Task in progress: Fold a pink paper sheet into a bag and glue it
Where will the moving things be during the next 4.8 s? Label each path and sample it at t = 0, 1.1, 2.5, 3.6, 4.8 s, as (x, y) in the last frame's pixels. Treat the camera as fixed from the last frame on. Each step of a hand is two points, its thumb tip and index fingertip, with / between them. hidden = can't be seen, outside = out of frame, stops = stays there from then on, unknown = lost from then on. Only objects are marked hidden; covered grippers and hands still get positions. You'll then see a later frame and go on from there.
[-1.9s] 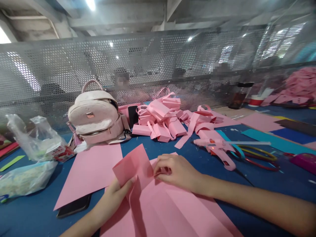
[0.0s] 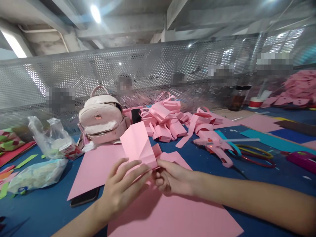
creased pink paper sheet: (140, 150) (138, 144) (136, 149) (152, 169) (150, 177)
left hand: (144, 180)/(151, 175) (141, 163)/(146, 170) unknown
right hand: (150, 167)/(155, 174) (150, 161)/(151, 167) (149, 169)/(149, 164) (160, 137)/(155, 131) (156, 156)/(148, 148)

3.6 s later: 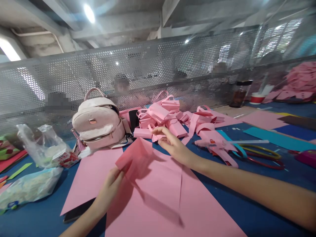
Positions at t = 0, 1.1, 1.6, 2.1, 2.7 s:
creased pink paper sheet: (151, 176) (149, 186) (156, 189) (149, 192) (146, 192)
left hand: (128, 168)/(130, 165) (130, 165)/(135, 165) (137, 181)/(142, 176) (133, 169)/(132, 169) (135, 174)/(136, 173)
right hand: (158, 141)/(152, 135) (154, 162)/(146, 153) (158, 160)/(149, 155) (151, 162)/(147, 159) (158, 185)/(149, 173)

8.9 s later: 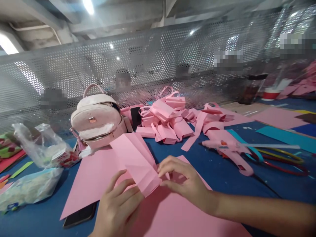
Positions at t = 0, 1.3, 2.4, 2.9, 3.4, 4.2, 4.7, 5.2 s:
creased pink paper sheet: (137, 161) (138, 169) (142, 177) (156, 168) (160, 173) (162, 186) (164, 185) (165, 183)
left hand: (135, 191)/(142, 201) (143, 201)/(147, 222) (143, 174)/(152, 173) (151, 188)/(152, 162) (148, 185)/(160, 172) (153, 188)/(159, 176) (148, 184)/(158, 174) (156, 195)/(136, 154)
right hand: (160, 183)/(160, 179) (160, 188)/(162, 182) (160, 182)/(154, 190) (151, 176)/(154, 177) (149, 181)/(153, 183) (154, 181)/(159, 185) (157, 173)/(160, 176) (159, 170)/(162, 173)

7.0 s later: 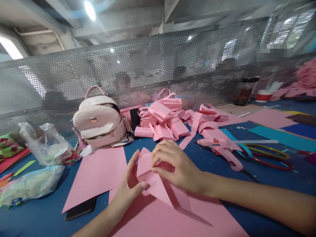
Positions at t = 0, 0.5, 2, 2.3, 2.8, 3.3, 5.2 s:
creased pink paper sheet: (159, 181) (159, 180) (158, 190) (160, 195) (158, 192) (160, 190) (152, 183)
left hand: (145, 178)/(139, 152) (149, 183)/(137, 152) (137, 193)/(134, 150) (142, 206)/(138, 150) (147, 197)/(145, 156) (147, 181)/(148, 165) (136, 183)/(145, 173)
right hand: (151, 166)/(155, 169) (153, 161)/(155, 163) (153, 173)/(156, 173) (152, 178)/(156, 178) (152, 172)/(155, 173) (153, 165)/(155, 167) unknown

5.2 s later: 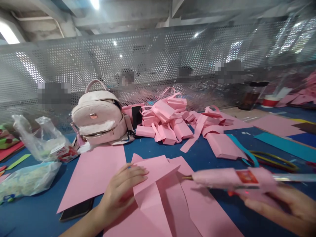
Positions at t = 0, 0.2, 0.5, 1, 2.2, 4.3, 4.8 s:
pink hot glue gun: hidden (207, 185) (196, 186) (186, 187) (174, 194) hidden hidden

